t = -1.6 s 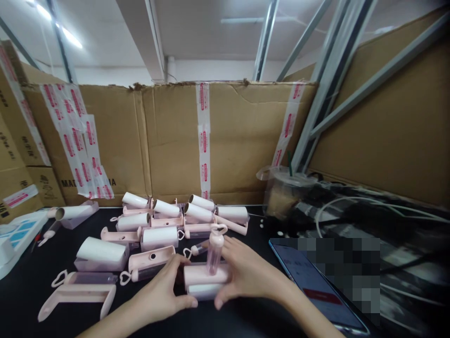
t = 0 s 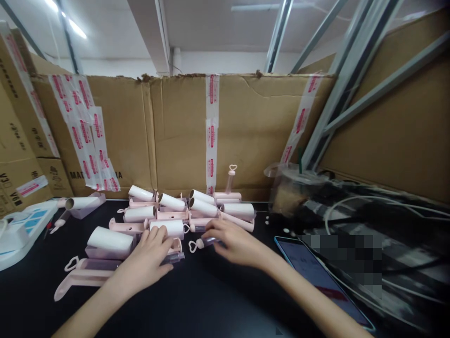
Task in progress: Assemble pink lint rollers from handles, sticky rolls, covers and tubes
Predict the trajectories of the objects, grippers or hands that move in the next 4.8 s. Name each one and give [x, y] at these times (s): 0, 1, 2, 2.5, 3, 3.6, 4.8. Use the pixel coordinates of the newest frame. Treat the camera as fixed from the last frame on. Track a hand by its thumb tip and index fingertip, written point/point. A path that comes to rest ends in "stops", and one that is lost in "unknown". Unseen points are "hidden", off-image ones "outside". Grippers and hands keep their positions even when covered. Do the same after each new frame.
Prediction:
pink roller frame: [172, 247] [214, 232] [212, 243] [214, 242] [212, 240] [207, 253] [194, 254]
clear tube handle with heart loop: [174, 257] [192, 248] [196, 253] [192, 251] [193, 253] [193, 259] [165, 297]
white sticky roll: [169, 228] [169, 228] [169, 228] [169, 228] [169, 228] [169, 228] [185, 234]
left hand: [171, 261]/[176, 250] [193, 251]/[196, 240] [200, 260]/[193, 257] [193, 257]/[190, 248] [195, 257]/[197, 253] [196, 264]/[197, 262] [187, 278]/[194, 271]
right hand: [217, 238]/[203, 235] [215, 239]/[206, 229] [213, 241]/[201, 232] [213, 242]/[205, 229] [212, 251]/[201, 231] [207, 259]/[196, 242] [193, 242]/[187, 226]

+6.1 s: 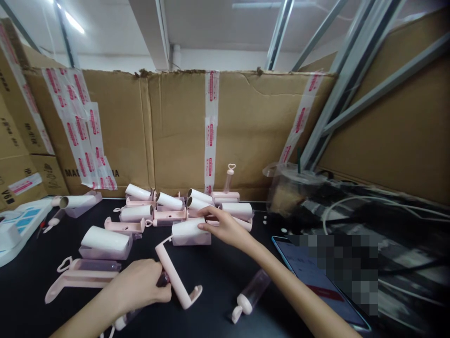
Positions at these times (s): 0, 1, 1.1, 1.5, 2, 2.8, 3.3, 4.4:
clear tube handle with heart loop: [132, 313] [142, 298] stops
white sticky roll: [188, 230] [183, 227] [184, 227] [183, 225] [184, 225] [184, 227] [181, 242] [172, 224]
translucent roller cover: [191, 240] [198, 244] [208, 247] stops
round pink end cap: hidden [200, 241] [213, 248] [210, 236] [206, 220] [205, 221] hidden [195, 228]
round pink end cap: hidden [186, 243] [202, 245] [202, 245] [202, 245] [202, 245] [202, 245] hidden
left hand: [168, 279]/[161, 284] [175, 238]/[177, 218] [176, 238]/[177, 217] [176, 236]/[177, 217] [177, 236]/[177, 218] [177, 236]/[178, 219] [179, 245]/[166, 206] [166, 225]/[173, 215]
right hand: [201, 226]/[198, 218] [205, 226]/[209, 239] [208, 230]/[209, 235] [212, 245]/[210, 243] [206, 208]/[208, 218] [202, 211]/[200, 214] [204, 215]/[192, 218] [200, 219]/[197, 226]

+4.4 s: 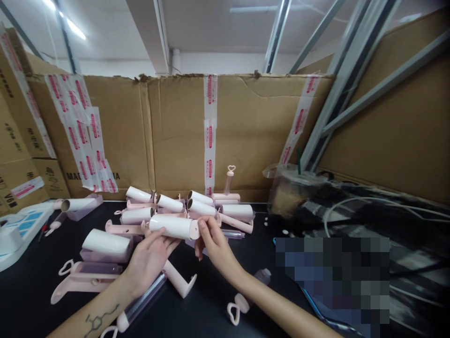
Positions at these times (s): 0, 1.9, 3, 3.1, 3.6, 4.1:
white sticky roll: [172, 226] [164, 220] [168, 224] [169, 224] [173, 230] [186, 223]
round pink end cap: [194, 230] hidden [223, 299] [218, 219] [195, 231] [207, 223]
left hand: [166, 227]/[173, 218] [160, 220]/[149, 217] [165, 222]/[156, 216] [165, 224]/[154, 216] [168, 228]/[159, 220] [162, 218]/[165, 212]
right hand: [200, 222]/[197, 228] outside [205, 308]/[191, 295] [210, 231]/[195, 224] [196, 240]/[195, 219] [203, 231]/[200, 212]

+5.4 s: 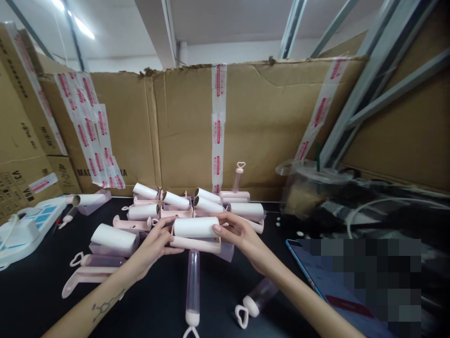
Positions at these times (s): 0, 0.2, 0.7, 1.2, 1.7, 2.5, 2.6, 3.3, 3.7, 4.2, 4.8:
pink roller frame: [195, 245] [193, 247] [185, 261] [189, 273] [193, 274] [193, 277] [187, 270] [219, 212] [200, 237] [204, 248] [203, 256]
clear tube handle with heart loop: [193, 286] [189, 289] [184, 301] [184, 306] [190, 311] [191, 316] [187, 312] [235, 191] [211, 211] [206, 221] [207, 235]
white sticky roll: [196, 227] [195, 229] [186, 243] [186, 253] [190, 253] [192, 256] [186, 249] [212, 223] [198, 250] [203, 262] [202, 269]
translucent roller cover: [226, 251] [226, 251] [226, 251] [226, 251] [226, 251] [226, 251] [226, 251] [226, 251] [203, 267] [205, 273] [204, 277]
round pink end cap: hidden hidden [204, 243] [205, 252] [210, 251] [216, 258] [208, 250] hidden hidden hidden hidden
left hand: [177, 231]/[179, 216] [176, 224]/[178, 218] [179, 228]/[183, 232] [182, 234]/[184, 240] [186, 239]/[185, 245] [187, 241]/[182, 248] [183, 235]/[181, 245] [177, 230]/[176, 229] [194, 268]/[181, 229] [193, 276]/[188, 242] [194, 277]/[191, 241]
right hand: [215, 226]/[212, 220] [212, 228]/[210, 220] [200, 251]/[195, 225] [205, 240]/[207, 254] [206, 239]/[216, 248] [215, 237]/[230, 256] [225, 235]/[229, 246] [221, 221]/[222, 216] [208, 244]/[206, 241] [213, 257]/[209, 242] [208, 265]/[210, 254]

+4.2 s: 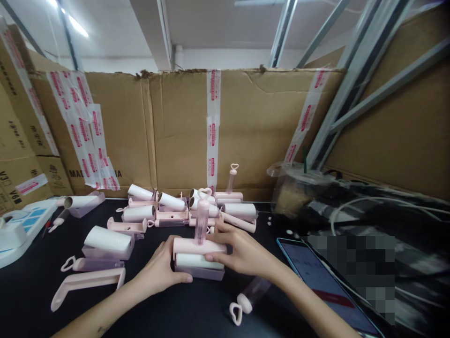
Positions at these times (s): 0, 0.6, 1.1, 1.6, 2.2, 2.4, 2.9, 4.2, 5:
pink roller frame: [200, 247] [199, 255] [248, 195] [252, 191] [253, 195] stops
clear tube handle with heart loop: [202, 221] [203, 235] [266, 169] [254, 177] [260, 180] stops
white sticky roll: [199, 261] [198, 269] [246, 205] hidden hidden hidden hidden hidden hidden
translucent roller cover: [200, 272] [200, 275] [248, 212] [254, 198] [255, 201] stops
clear tube handle with heart loop: [253, 294] [253, 294] [253, 294] [253, 294] [253, 294] [253, 294] [219, 266] [211, 234] [207, 260]
pink roller frame: [212, 222] [212, 222] [212, 222] [212, 222] [212, 222] [212, 222] [212, 222] [173, 242] [172, 254]
left hand: [189, 275]/[183, 242] [190, 276]/[187, 241] [190, 286]/[181, 241] [189, 285]/[183, 245] [189, 285]/[183, 246] [190, 285]/[183, 246] [189, 282]/[185, 240] [171, 226]/[182, 231] [174, 237]/[180, 240]
right hand: [208, 256]/[204, 242] [203, 264]/[205, 253] [244, 188]/[246, 186] [250, 184]/[252, 179] [249, 188]/[251, 183] [259, 243]/[241, 229] [231, 265]/[224, 259] [216, 216]/[202, 223] [194, 264]/[191, 255]

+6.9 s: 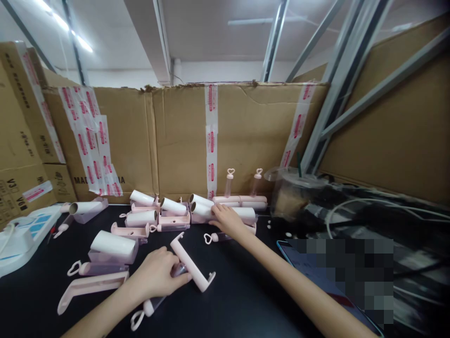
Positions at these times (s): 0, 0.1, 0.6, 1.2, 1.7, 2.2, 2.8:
clear tube handle with heart loop: [158, 297] [159, 301] [150, 316] [154, 308] stops
pink roller frame: [191, 264] [190, 267] [184, 284] [187, 290] stops
white sticky roll: [202, 209] [202, 210] [200, 232] [201, 221] [179, 227] [187, 231] [189, 243]
translucent roller cover: [200, 219] [200, 219] [201, 245] [211, 244] stops
round pink end cap: hidden hidden hidden hidden hidden [199, 223] [202, 243]
left hand: [191, 272]/[175, 279] [190, 274]/[173, 281] [180, 296]/[168, 290] [196, 237]/[188, 215] [187, 233]/[176, 214] [192, 240]/[190, 219] [194, 246]/[197, 226]
right hand: [211, 219]/[212, 215] [211, 218]/[211, 215] [216, 242]/[218, 241] [196, 228]/[193, 211] [196, 241]/[196, 239] [201, 220]/[193, 217] [202, 217]/[196, 213]

